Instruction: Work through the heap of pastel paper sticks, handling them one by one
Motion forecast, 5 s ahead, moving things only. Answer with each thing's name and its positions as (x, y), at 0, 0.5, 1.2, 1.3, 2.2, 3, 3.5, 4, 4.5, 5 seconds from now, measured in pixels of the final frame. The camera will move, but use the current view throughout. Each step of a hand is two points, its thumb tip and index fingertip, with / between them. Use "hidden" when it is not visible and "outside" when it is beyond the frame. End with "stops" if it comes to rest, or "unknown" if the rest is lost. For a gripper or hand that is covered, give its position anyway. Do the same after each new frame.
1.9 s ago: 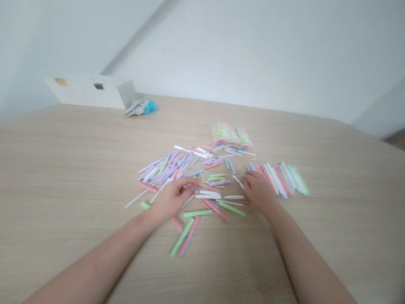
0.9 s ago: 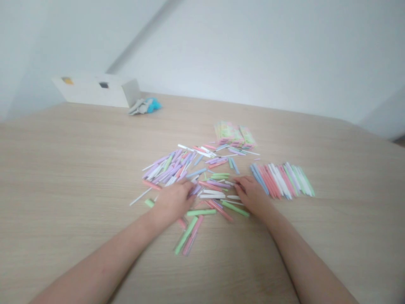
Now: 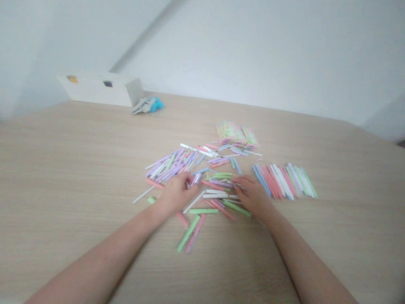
purple pen-like stick: (196, 180) (204, 189) (210, 192) (210, 192) (211, 191) (219, 192) (210, 197) (214, 184) (212, 185) (196, 170)
left hand: (197, 184)/(192, 187) (207, 188)/(207, 173) (208, 193)/(208, 182) (208, 193)/(207, 183) (208, 191)/(209, 179) (211, 192)/(215, 196) (206, 181)/(220, 190) (205, 182)/(213, 184) (203, 183)/(209, 181) (190, 166)/(189, 168)
right hand: (237, 186)/(231, 183) (217, 204)/(208, 197) (214, 206)/(211, 210) (214, 207)/(211, 210) (222, 193)/(216, 188) (229, 193)/(225, 185) (221, 201)/(213, 191) (227, 187)/(220, 184) (225, 187)/(222, 186) (222, 196)/(217, 194)

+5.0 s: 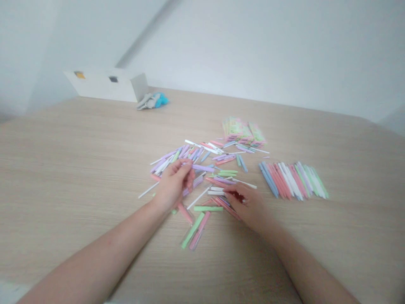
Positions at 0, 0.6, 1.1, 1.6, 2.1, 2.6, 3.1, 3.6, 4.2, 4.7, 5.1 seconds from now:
purple pen-like stick: (201, 167) (198, 165) (192, 161) (204, 173) (204, 171) (205, 171) (209, 178) (210, 178) (212, 182) (214, 181) (211, 176)
thin white stick: (198, 198) (198, 198) (191, 193) (211, 166) (227, 168) (226, 176) (227, 181) (227, 181) (228, 182) (226, 180) (225, 176)
left hand: (195, 163)/(194, 165) (190, 159)/(190, 163) (184, 155)/(184, 162) (197, 163)/(195, 172) (200, 168)/(197, 171) (200, 168)/(197, 172) (206, 175)/(205, 177) (208, 178)/(208, 177) (212, 183)/(212, 180) (215, 186)/(213, 179) (208, 178)/(207, 173)
right hand: (227, 194)/(222, 192) (203, 198)/(202, 198) (199, 193)/(199, 191) (220, 176)/(215, 170) (234, 174)/(231, 173) (236, 180)/(231, 178) (231, 183)/(226, 183) (228, 184)/(228, 180) (231, 184)/(230, 186) (234, 182)/(232, 180) (239, 179)/(236, 177)

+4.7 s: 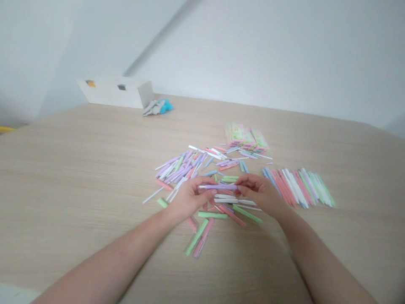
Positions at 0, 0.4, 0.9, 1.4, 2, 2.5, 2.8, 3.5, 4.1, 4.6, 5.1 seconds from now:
purple pen-like stick: (218, 187) (215, 182) (195, 172) (210, 188) (221, 206) (222, 207) (223, 207) (223, 209) (223, 209) (227, 205) (228, 204)
thin white stick: (230, 187) (229, 183) (226, 179) (223, 182) hidden hidden hidden hidden hidden hidden hidden
left hand: (218, 193)/(217, 185) (212, 184)/(211, 179) (190, 169)/(189, 169) (203, 181)/(203, 183) (214, 205)/(217, 204) (215, 207)/(219, 205) (215, 208)/(220, 206) (216, 209)/(220, 207) (215, 209)/(219, 207) (217, 208)/(223, 204) (215, 204)/(225, 205)
right hand: (237, 188)/(236, 187) (242, 186)/(239, 184) (244, 184)/(241, 184) (240, 186)/(237, 188) (216, 166)/(208, 166) (207, 160)/(201, 159) (204, 164)/(193, 162) (203, 169)/(193, 168) (190, 166)/(187, 168) (204, 160)/(205, 163) (205, 163)/(203, 160)

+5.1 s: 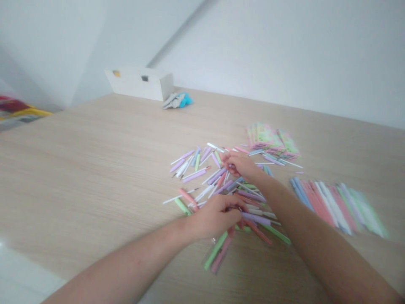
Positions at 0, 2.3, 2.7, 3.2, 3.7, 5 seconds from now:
purple pen-like stick: (254, 218) (258, 253) (258, 253) (259, 252) (258, 252) (255, 232)
small purple tip piece: hidden (220, 162) (229, 172) (224, 171) (226, 167) hidden
left hand: (239, 215)/(250, 218) (241, 248)/(257, 254) (241, 248)/(260, 255) (241, 249)/(258, 255) (240, 249)/(256, 254) (237, 228)/(256, 228)
right hand: (227, 165)/(224, 162) (217, 154)/(224, 162) (228, 170)/(223, 168) (223, 171)/(222, 173) (227, 161)/(228, 160) (213, 153)/(214, 152)

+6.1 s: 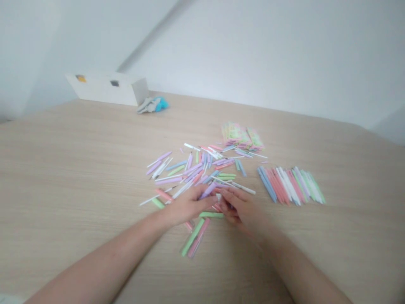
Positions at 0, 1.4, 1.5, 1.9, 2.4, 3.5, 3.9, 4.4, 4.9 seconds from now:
purple pen-like stick: (208, 191) (210, 187) (210, 187) (211, 190) (205, 181) (210, 189) (208, 185) (211, 190) (218, 192)
left hand: (220, 201)/(226, 197) (219, 198)/(216, 202) (219, 199)/(218, 201) (218, 202)/(221, 201) (215, 190)/(210, 194) (220, 202)/(219, 203) (218, 197)/(218, 196) (219, 201)/(223, 197) (212, 192)/(211, 203)
right hand: (220, 191)/(217, 194) (223, 200)/(217, 193) (225, 199)/(219, 192) (224, 200)/(218, 192) (221, 203)/(216, 199) (216, 205)/(212, 203) (219, 204)/(212, 196) (221, 199)/(216, 197) (230, 197)/(227, 197)

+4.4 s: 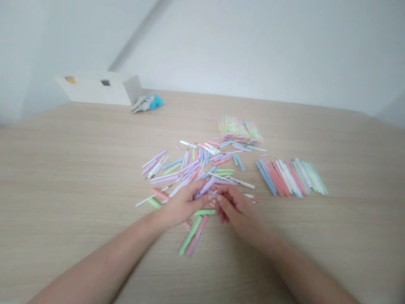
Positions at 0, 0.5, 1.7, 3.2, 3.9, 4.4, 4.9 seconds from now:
purple pen-like stick: (207, 187) (214, 189) (213, 194) (213, 191) (213, 188) (212, 188) (216, 193)
thin white stick: (223, 178) (223, 178) (223, 178) (223, 178) (226, 177) (232, 185) (234, 188)
left hand: (216, 198)/(220, 194) (209, 189)/(208, 201) (209, 194)/(213, 199) (211, 193)/(216, 197) (210, 190)/(213, 195) (207, 189)/(211, 192) (211, 194)/(218, 195)
right hand: (218, 195)/(213, 194) (227, 193)/(224, 194) (224, 191)/(212, 186) (230, 182)/(227, 180) (236, 180)/(233, 181) (243, 182)/(241, 185) (228, 193)/(227, 190)

